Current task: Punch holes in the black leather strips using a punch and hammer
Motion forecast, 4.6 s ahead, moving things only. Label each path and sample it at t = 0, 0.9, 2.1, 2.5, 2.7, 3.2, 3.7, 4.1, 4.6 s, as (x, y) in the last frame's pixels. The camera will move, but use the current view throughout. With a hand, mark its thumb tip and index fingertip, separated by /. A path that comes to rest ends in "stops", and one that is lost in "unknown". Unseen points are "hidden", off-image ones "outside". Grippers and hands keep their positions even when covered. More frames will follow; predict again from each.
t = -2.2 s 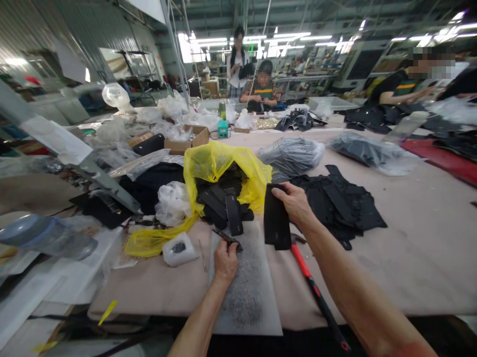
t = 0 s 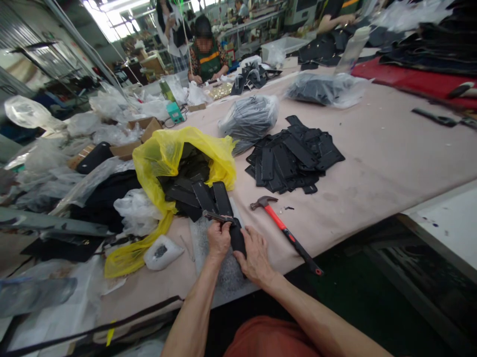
metal hole punch: (220, 217) (224, 220) (231, 215) (231, 214) (232, 215) (232, 214) (227, 216) (216, 213) (218, 222)
red and black claw hammer: (285, 231) (285, 231) (290, 242) (299, 177) (279, 191) (292, 182) (281, 221) (283, 226) (283, 226)
right hand: (239, 252)/(241, 230) (240, 250)/(242, 229) (278, 237)/(281, 240) (290, 197)/(295, 204) (274, 211)/(286, 218) (275, 205)/(283, 213) (277, 221)/(273, 218) (242, 257)/(239, 234) (242, 235)/(238, 227)

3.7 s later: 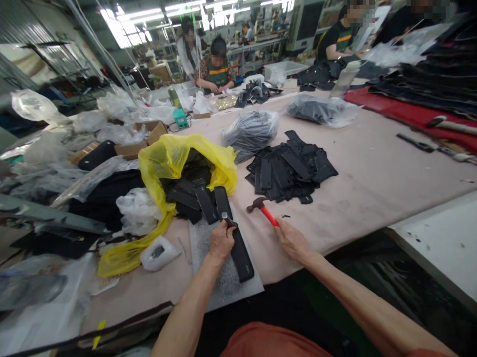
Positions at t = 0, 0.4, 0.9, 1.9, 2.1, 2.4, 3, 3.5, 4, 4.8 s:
metal hole punch: (227, 220) (216, 217) (218, 225) (217, 228) (218, 226) (219, 227) (217, 224) (220, 230) (220, 231) (225, 231)
black leather strip: (240, 253) (238, 251) (241, 252) (240, 252) (240, 252) (240, 252) (232, 220) stops
right hand: (275, 227)/(271, 224) (240, 261)/(238, 238) (242, 239)/(238, 231) (295, 217)/(291, 218) (324, 255)/(328, 264) (297, 262)/(295, 255) (236, 244)/(236, 220) (241, 242)/(237, 221) stops

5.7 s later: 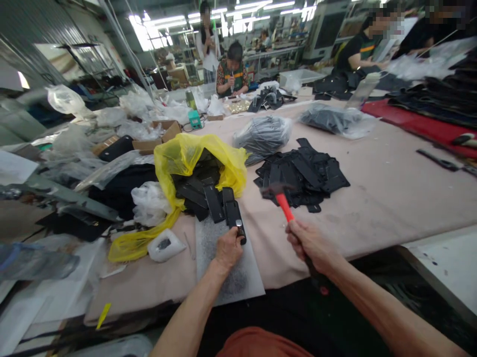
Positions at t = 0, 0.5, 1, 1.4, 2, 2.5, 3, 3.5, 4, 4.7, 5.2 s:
metal hole punch: (240, 228) (241, 227) (241, 228) (238, 228) (236, 231) (221, 222) (206, 227) (210, 226) (211, 225) (212, 223) (215, 222)
red and black claw hammer: (295, 230) (302, 213) (296, 228) (292, 236) (281, 235) stops
black leather strip: (234, 220) (234, 220) (234, 220) (234, 220) (236, 218) (236, 221) (236, 223) (260, 205) (308, 170) stops
black leather strip: (228, 196) (228, 196) (228, 196) (228, 196) (228, 196) (228, 196) (228, 196) (228, 196) (227, 205) (243, 237) (241, 250)
left hand: (239, 236)/(242, 234) (239, 236)/(241, 234) (240, 236)/(242, 234) (240, 236)/(242, 234) (238, 233)/(241, 229) (231, 228)/(234, 226) (217, 228)/(219, 229) (218, 229)/(220, 230) (219, 227)/(221, 228) (220, 227)/(221, 227) (226, 229)/(227, 227)
right hand: (290, 219)/(291, 228) (294, 230)/(301, 236) unknown

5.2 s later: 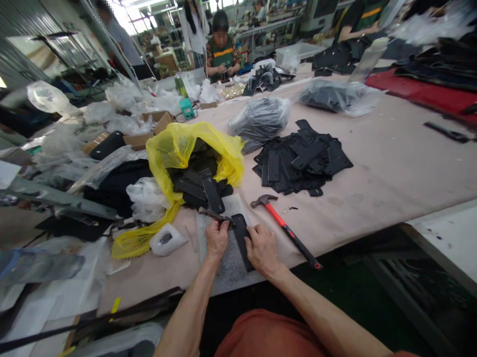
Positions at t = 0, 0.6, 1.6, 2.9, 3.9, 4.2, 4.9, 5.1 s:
metal hole punch: (215, 215) (224, 213) (229, 214) (238, 214) stops
red and black claw hammer: (285, 227) (285, 227) (285, 227) (281, 219) (278, 209) (279, 211) (287, 214) (277, 211)
left hand: (227, 221)/(228, 219) (234, 218)/(236, 215) (237, 217)/(239, 215) stops
right hand: (248, 238)/(247, 230) (249, 243)/(248, 230) (251, 242)/(248, 229) (273, 227)/(274, 217) (278, 207)/(291, 216) (288, 201)/(296, 210) (283, 210)/(283, 219) (270, 220)/(269, 210)

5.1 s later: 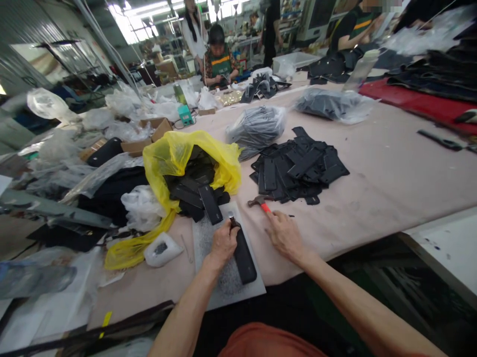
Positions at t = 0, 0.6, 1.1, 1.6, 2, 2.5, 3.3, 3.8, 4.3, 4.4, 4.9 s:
metal hole punch: (233, 220) (213, 214) (221, 225) (221, 224) (221, 224) (219, 225) (223, 229) (224, 229) (226, 230) (233, 231) (235, 227)
black leather strip: (244, 255) (242, 253) (243, 256) (241, 253) (241, 253) (243, 245) (235, 219) stops
left hand: (236, 228)/(237, 224) (224, 220)/(226, 221) (227, 230)/(230, 227) (227, 230)/(230, 228) (228, 230)/(230, 227) (227, 229)/(230, 226) (233, 233)/(236, 230) (234, 232)/(236, 229) (235, 233)/(238, 230) stops
right hand: (267, 230)/(266, 220) (243, 257)/(240, 232) (241, 230)/(237, 228) (259, 248)/(259, 248) (338, 288)/(349, 299) (247, 271)/(244, 244) (241, 240)/(239, 218) (241, 240)/(240, 218) (241, 239)/(240, 217) (242, 239)/(240, 218) (269, 228)/(269, 215)

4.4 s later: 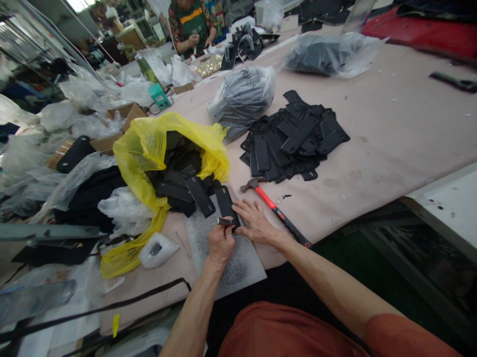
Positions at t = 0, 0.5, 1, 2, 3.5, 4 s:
metal hole punch: (226, 222) (227, 218) (232, 216) (230, 216) (227, 218) (209, 214)
red and black claw hammer: (276, 208) (274, 207) (274, 213) (279, 211) (290, 223) (290, 223)
left hand: (229, 225)/(232, 219) (230, 225)/(234, 219) (231, 226)/(234, 220) (230, 227)/(233, 221) (228, 224)/(231, 220) (219, 220)/(223, 215)
right hand: (236, 230)/(232, 207) (262, 214)/(262, 200) (270, 217)/(271, 212) (272, 245)/(287, 249) (239, 226)/(232, 215) (240, 227)/(234, 222)

